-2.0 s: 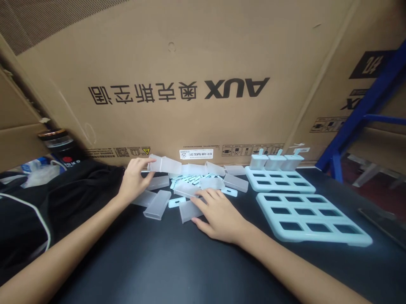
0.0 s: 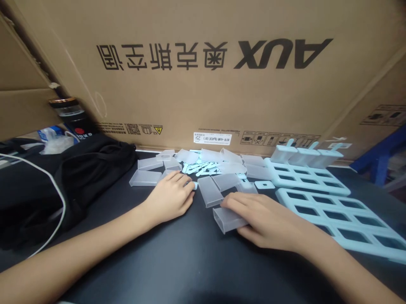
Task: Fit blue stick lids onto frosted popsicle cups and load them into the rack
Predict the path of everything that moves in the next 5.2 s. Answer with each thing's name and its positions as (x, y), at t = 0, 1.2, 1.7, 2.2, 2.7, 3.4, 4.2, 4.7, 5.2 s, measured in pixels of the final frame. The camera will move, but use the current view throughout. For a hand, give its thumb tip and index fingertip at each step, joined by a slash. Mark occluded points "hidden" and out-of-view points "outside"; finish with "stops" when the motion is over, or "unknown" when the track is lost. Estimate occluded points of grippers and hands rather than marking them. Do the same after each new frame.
frosted popsicle cup: (229, 220) (222, 207) (216, 206) (218, 208) (219, 211) (220, 212) (223, 217) (216, 216) (209, 214)
blue slotted lid: (195, 186) (202, 216) (211, 223) (212, 224) (211, 224) (212, 224) (202, 222) (186, 207) (209, 207)
left hand: (194, 192)/(192, 190) (211, 229)/(203, 202) (212, 230)/(207, 203) (210, 225)/(208, 204) (210, 224)/(206, 205) (211, 225)/(208, 207) (210, 225)/(209, 213) (206, 215)/(205, 201) (215, 234)/(212, 217)
right hand: (243, 221)/(229, 217) (232, 212)/(219, 191) (222, 211)/(210, 185) (227, 214)/(207, 187) (231, 220)/(206, 193) (232, 221)/(207, 198) (212, 198)/(201, 180) (213, 171)/(205, 169) (205, 175)/(208, 168)

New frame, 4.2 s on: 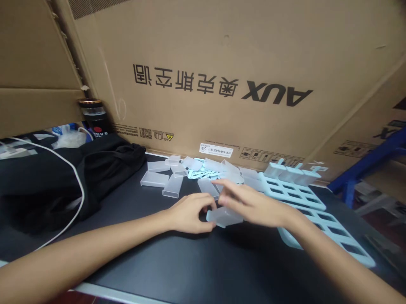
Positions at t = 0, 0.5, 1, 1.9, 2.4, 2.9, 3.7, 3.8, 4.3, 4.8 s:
frosted popsicle cup: (227, 217) (220, 216) (214, 214) (215, 210) (236, 199) (278, 176) stops
blue slotted lid: (212, 218) (207, 203) (219, 206) (218, 201) (250, 191) (282, 169) stops
blue popsicle stick: hidden hidden hidden (221, 187) (258, 186) (283, 162) stops
frosted popsicle cup: (251, 211) (251, 211) (251, 211) (251, 211) (251, 211) (251, 211) (251, 211) (251, 211) (251, 211) (235, 217)
left hand: (214, 225)/(213, 214) (215, 214)/(214, 202) (219, 231)/(216, 217) (219, 225)/(213, 212) (198, 190)/(196, 179) (165, 166)/(164, 163) (164, 164)/(163, 164) (164, 163)/(164, 164) (227, 212)/(233, 200) (232, 232)/(231, 223)
right hand: (221, 199)/(210, 184) (216, 179)/(209, 177) (208, 182)/(210, 176) (219, 193)/(224, 195) (259, 198)/(246, 191) (293, 175)/(288, 170) (283, 175)/(283, 165) (278, 175)/(277, 166) (258, 197)/(248, 192) (256, 195)/(247, 189)

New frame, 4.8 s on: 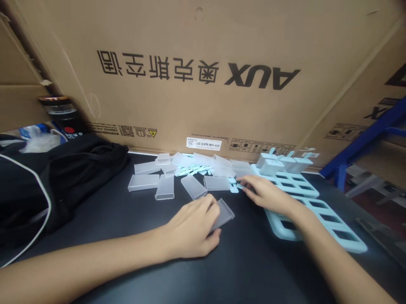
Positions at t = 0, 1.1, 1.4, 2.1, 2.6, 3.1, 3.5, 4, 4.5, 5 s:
frosted popsicle cup: (222, 214) (209, 208) (210, 205) (210, 210) (215, 226) (212, 217) (211, 219) (212, 218) (207, 227) (208, 235)
blue slotted lid: (241, 185) (221, 202) (221, 201) (220, 207) (226, 226) (223, 214) (220, 217) (221, 215) (216, 225) (218, 233)
left hand: (219, 229)/(217, 220) (221, 223)/(216, 197) (223, 219)/(218, 191) (226, 228)/(216, 190) (229, 245)/(227, 210) (227, 236)/(224, 199) (229, 234)/(224, 207) (229, 233)/(226, 197) (224, 243)/(222, 216) (222, 251)/(224, 224)
right hand: (246, 188)/(236, 181) (220, 195)/(218, 190) (219, 195)/(216, 191) (217, 203)/(211, 202) (228, 197)/(224, 198) (221, 208)/(220, 202) (216, 212)/(218, 204) (220, 212)/(221, 200) (218, 218)/(217, 205) (209, 170)/(202, 169)

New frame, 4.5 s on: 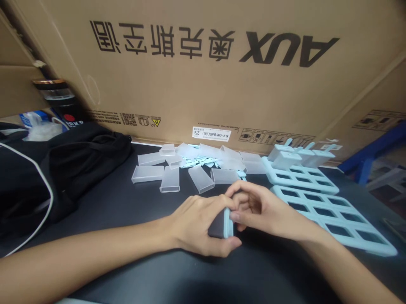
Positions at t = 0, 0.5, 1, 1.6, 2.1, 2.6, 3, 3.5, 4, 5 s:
frosted popsicle cup: (217, 225) (218, 232) (216, 228) (216, 204) (235, 208) (253, 195) (312, 168) (311, 163) (310, 164) (300, 166)
blue slotted lid: (228, 223) (229, 230) (226, 228) (227, 200) (238, 195) (272, 190) (329, 163) (322, 157) (317, 159) (306, 161)
blue popsicle stick: hidden hidden hidden (247, 168) (240, 188) (288, 187) hidden hidden hidden hidden
left hand: (237, 243)/(235, 213) (235, 251)/(236, 222) (236, 250)/(235, 220) (229, 209)/(231, 192) (228, 208)/(229, 189) (230, 211)/(229, 191) (227, 207)/(230, 204) (227, 213)/(230, 209) (226, 217)/(229, 217) (223, 212)/(225, 198)
right hand: (232, 216)/(229, 202) (218, 162)/(209, 161) (215, 156)/(210, 159) (253, 157)/(256, 158) (233, 196)/(229, 187) (280, 196)/(266, 183) (330, 168)/(325, 159) (324, 162)/(319, 154) (306, 158)/(315, 149) (291, 161)/(292, 157)

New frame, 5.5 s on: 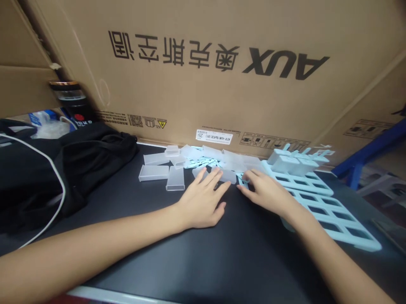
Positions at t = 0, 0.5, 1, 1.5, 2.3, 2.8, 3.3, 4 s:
frosted popsicle cup: (227, 177) (233, 201) (228, 203) (223, 195) (239, 221) (239, 222) (235, 219) (234, 213)
blue slotted lid: (242, 177) (248, 180) (242, 190) (237, 189) (239, 192) (246, 205) (237, 199) (241, 198)
left hand: (226, 204)/(230, 183) (232, 214)/(226, 200) (236, 218)/(230, 195) (236, 211)/(234, 185) (238, 260)/(230, 256) (240, 271)/(227, 260) (238, 254)/(229, 255) (236, 242)/(232, 248)
right hand: (241, 184)/(244, 182) (258, 186)/(254, 179) (245, 189)/(246, 184) (239, 190)/(242, 192) (239, 190)/(245, 195) (242, 198)/(250, 212) (235, 199)/(235, 214) (231, 201)/(234, 214)

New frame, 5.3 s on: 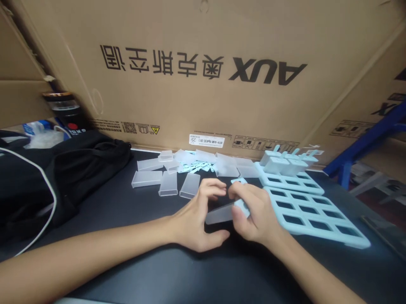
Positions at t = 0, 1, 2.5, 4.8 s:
frosted popsicle cup: (219, 215) (214, 235) (214, 217) hidden
blue slotted lid: (241, 208) (227, 232) (227, 216) hidden
left hand: (224, 231)/(227, 197) (234, 258)/(234, 228) (231, 243)/(231, 209) (225, 224)/(228, 216)
right hand: (227, 203)/(232, 204) (211, 166)/(213, 167) (224, 198)/(222, 193) unknown

